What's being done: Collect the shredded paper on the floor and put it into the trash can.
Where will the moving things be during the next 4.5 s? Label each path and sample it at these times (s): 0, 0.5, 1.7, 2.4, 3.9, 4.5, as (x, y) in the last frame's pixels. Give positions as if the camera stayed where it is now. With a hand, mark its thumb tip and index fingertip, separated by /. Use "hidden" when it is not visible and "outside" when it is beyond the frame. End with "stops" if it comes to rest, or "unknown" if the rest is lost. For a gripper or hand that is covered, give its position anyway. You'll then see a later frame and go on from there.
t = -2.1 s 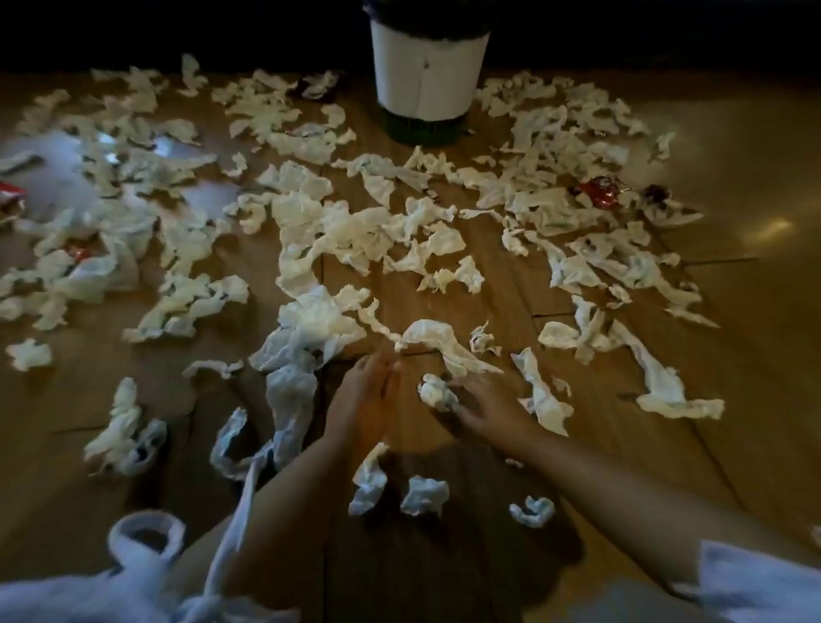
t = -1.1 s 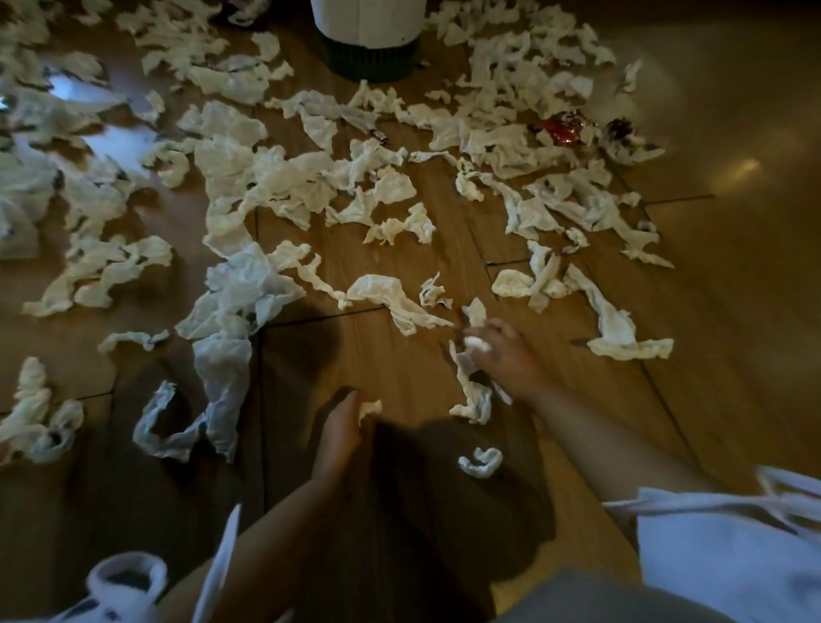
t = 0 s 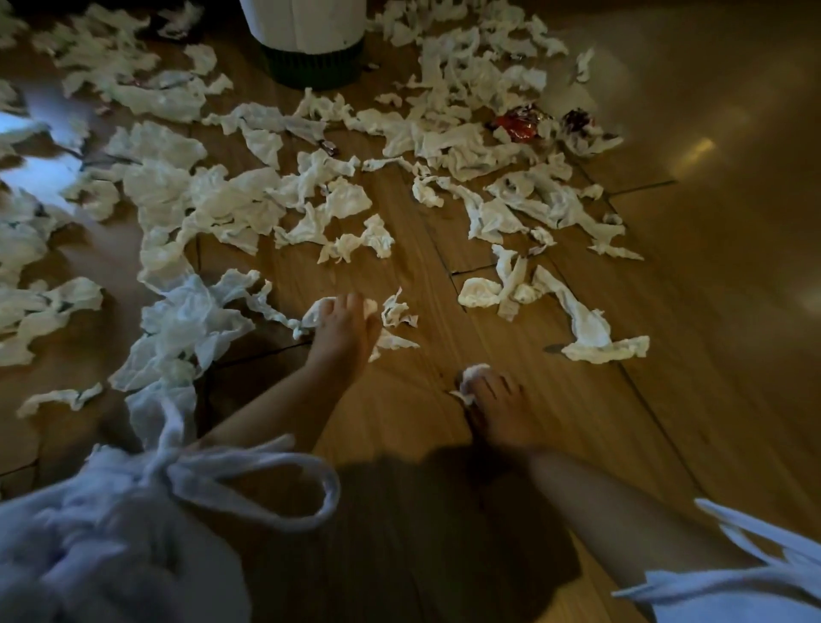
bunch of white paper scraps: (471, 383) (484, 392) (414, 336) (397, 358) hidden hidden
bunch of white paper scraps: (346, 312) (375, 334) (316, 416) (300, 341) hidden hidden
left hand: (375, 312)/(366, 294) (416, 348)/(408, 316) (374, 415)/(362, 396) (330, 329)/(330, 339) unknown
right hand: (467, 402)/(458, 379) (475, 408)/(476, 395) (392, 353)/(386, 328) (382, 352)/(388, 351) unknown

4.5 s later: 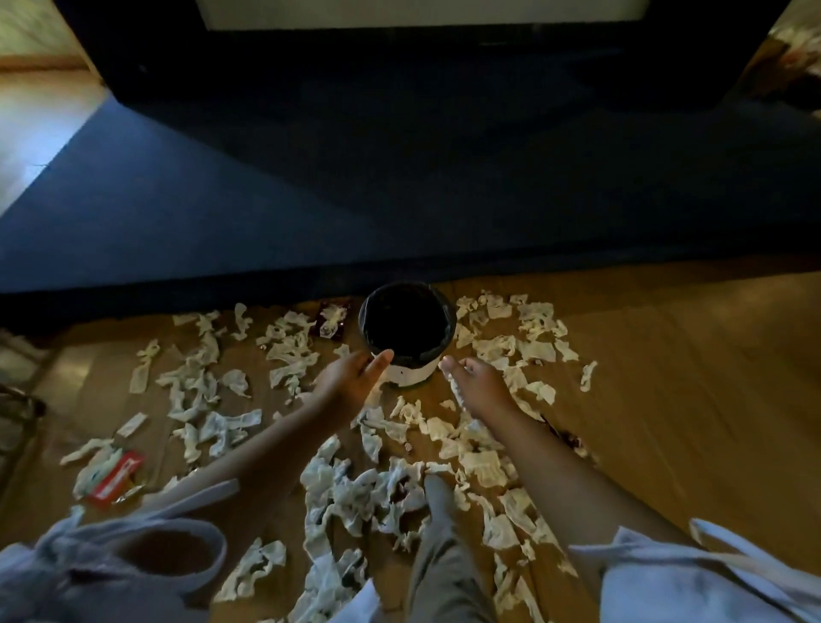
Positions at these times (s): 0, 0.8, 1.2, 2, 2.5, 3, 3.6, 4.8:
bunch of white paper scraps: (452, 378) (417, 314) hidden hidden hidden hidden hidden hidden
bunch of crumpled white tissue: (328, 584) (328, 584) (328, 584) (328, 584) (328, 584) (328, 584) (330, 563) (318, 617)
left hand: (388, 348)/(384, 370) (396, 290)/(384, 298) (395, 313)/(386, 316) (321, 514)/(320, 516) (278, 613)/(280, 616) (277, 609)/(275, 594) outside outside
right hand: (444, 355)/(452, 379) (419, 302)/(424, 304) (424, 319)/(422, 318) (364, 500)/(360, 493) (315, 585)/(313, 573) (321, 594)/(316, 566) (332, 561)/(327, 552) outside/(311, 616)

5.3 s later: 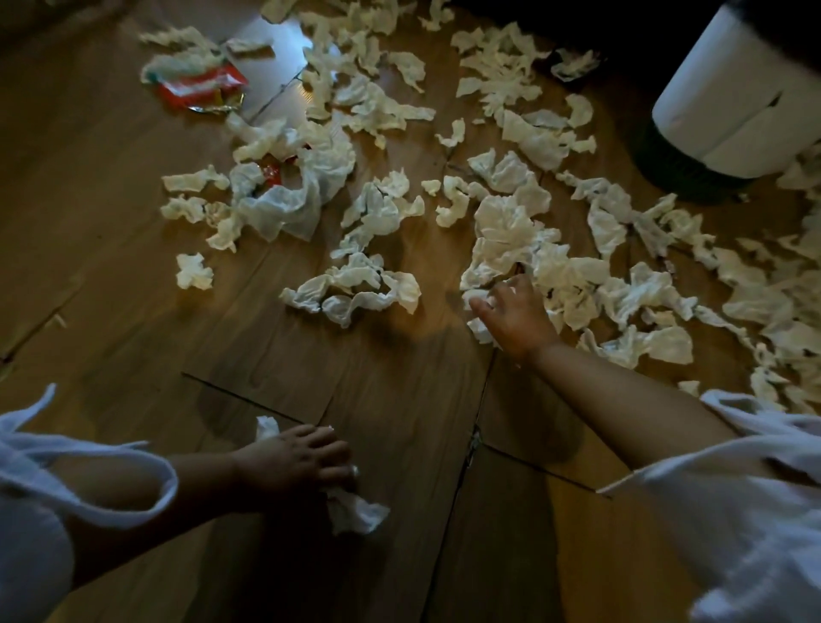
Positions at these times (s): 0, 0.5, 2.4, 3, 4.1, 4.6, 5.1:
bunch of crumpled white tissue: (482, 312) (499, 354) outside hidden hidden hidden hidden
bunch of twisted white paper strips: (336, 488) (595, 232) outside hidden hidden hidden hidden
large bunch of white tissue: (529, 254) (529, 254) (529, 254) (529, 254) (595, 305) (572, 325) (547, 236)
bunch of white paper scraps: (644, 346) (644, 346) (644, 346) (644, 346) (627, 351) (644, 396) (685, 330)
left hand: (326, 492)/(365, 462) (447, 359)/(447, 378) outside outside (611, 270)/(610, 251) (617, 340)/(632, 301) (558, 217)/(553, 192)
right hand: (472, 298)/(487, 295) (493, 355)/(490, 339) outside outside (629, 342)/(636, 311) (646, 382)/(657, 372) (716, 309)/(722, 298)

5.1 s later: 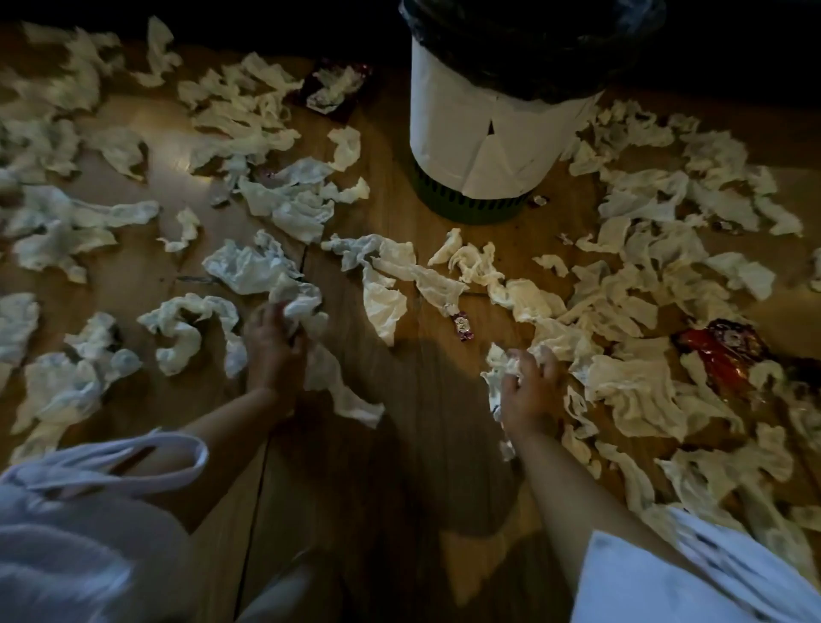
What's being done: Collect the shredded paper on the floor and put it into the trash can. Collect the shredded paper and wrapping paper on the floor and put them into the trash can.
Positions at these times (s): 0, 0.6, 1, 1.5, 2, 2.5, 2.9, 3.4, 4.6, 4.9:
large bunch of white tissue: (308, 340) (358, 400) (394, 254) outside outside hidden hidden hidden hidden hidden
bunch of white paper scraps: (503, 383) (436, 393) (571, 218) outside hidden hidden hidden hidden hidden hidden
bunch of white paper strips: outside outside outside outside outside outside outside outside (680, 574) (679, 555)
bunch of long white paper strips: hidden hidden hidden hidden hidden hidden hidden outside (735, 595) (800, 585)
left hand: (299, 327)/(287, 296) (351, 369)/(348, 346) (402, 193)/(406, 206) outside outside (745, 205)/(734, 216) (715, 498)/(708, 476) outside outside/(628, 579) (655, 553)/(658, 531)
right hand: (509, 371)/(517, 351) (428, 402)/(424, 388) (539, 199)/(519, 228) outside outside outside outside/(805, 557) outside (709, 615)/(716, 585) outside

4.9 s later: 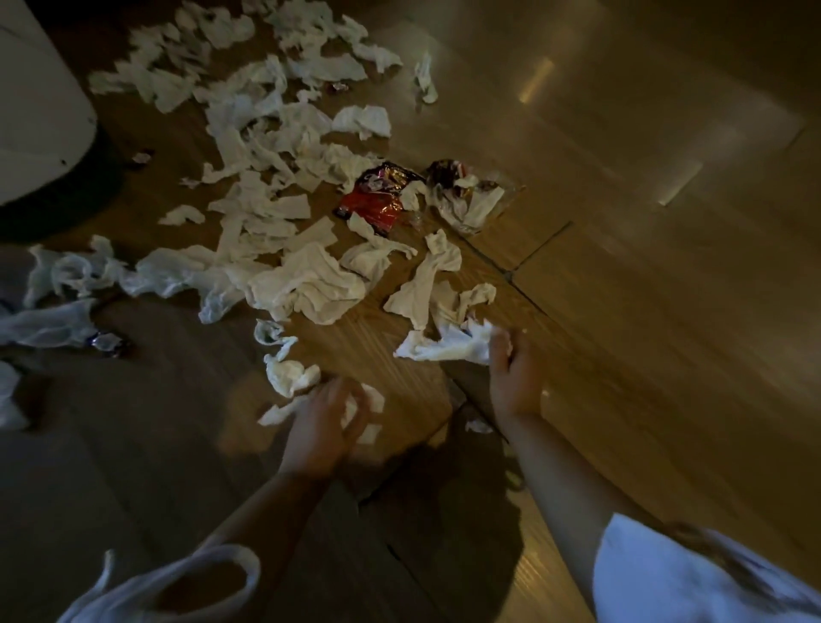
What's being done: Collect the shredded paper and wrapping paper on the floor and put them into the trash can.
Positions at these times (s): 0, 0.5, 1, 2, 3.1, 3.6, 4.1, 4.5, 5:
bunch of white paper strips: (340, 406) (297, 395) (295, 406) hidden hidden hidden hidden hidden hidden
bunch of long white paper strips: (462, 344) (410, 362) (465, 366) outside hidden hidden hidden hidden hidden
large bunch of white tissue: (308, 283) (308, 283) (308, 283) (308, 283) (308, 283) (315, 278) (305, 257) (260, 229) (259, 236)
red foil wrapper: (377, 199) (377, 199) (377, 199) (377, 199) (377, 199) (377, 199) (377, 199) (362, 193) (370, 209)
left hand: (372, 404)/(369, 385) (312, 378)/(301, 351) (325, 389)/(313, 376) outside outside (307, 252)/(281, 226) (271, 233)/(265, 217) (207, 193)/(216, 200) (224, 195)/(230, 207)
right hand: (495, 328)/(486, 350) (432, 331)/(436, 320) (435, 408)/(448, 385) outside outside (385, 247)/(397, 235) (382, 248)/(390, 239) (352, 162)/(382, 155) (343, 225)/(359, 197)

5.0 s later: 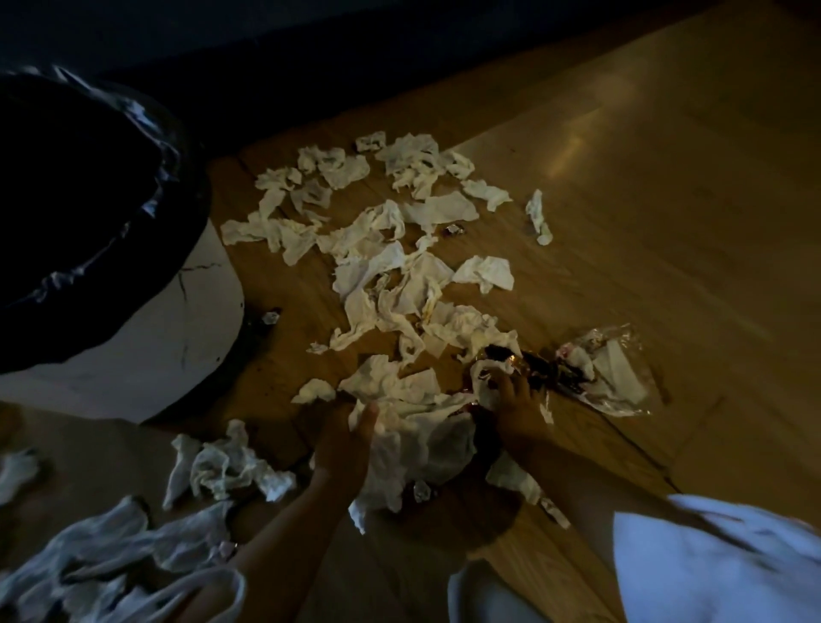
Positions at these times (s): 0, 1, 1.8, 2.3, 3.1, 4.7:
large bunch of white tissue: (404, 437) (366, 445) (321, 430) outside hidden hidden
red foil wrapper: (500, 379) (474, 423) (439, 355) outside hidden hidden
clear and dark plastic wrapper: (603, 370) (603, 370) (603, 370) hidden hidden (563, 369)
left hand: (376, 400)/(375, 404) (308, 400)/(304, 399) (287, 345)/(302, 368) outside outside (539, 483)/(541, 461)
right hand: (479, 406)/(491, 369) (458, 423)/(486, 363) (441, 300)/(454, 287) outside outside/(17, 171) (544, 384)/(566, 328)

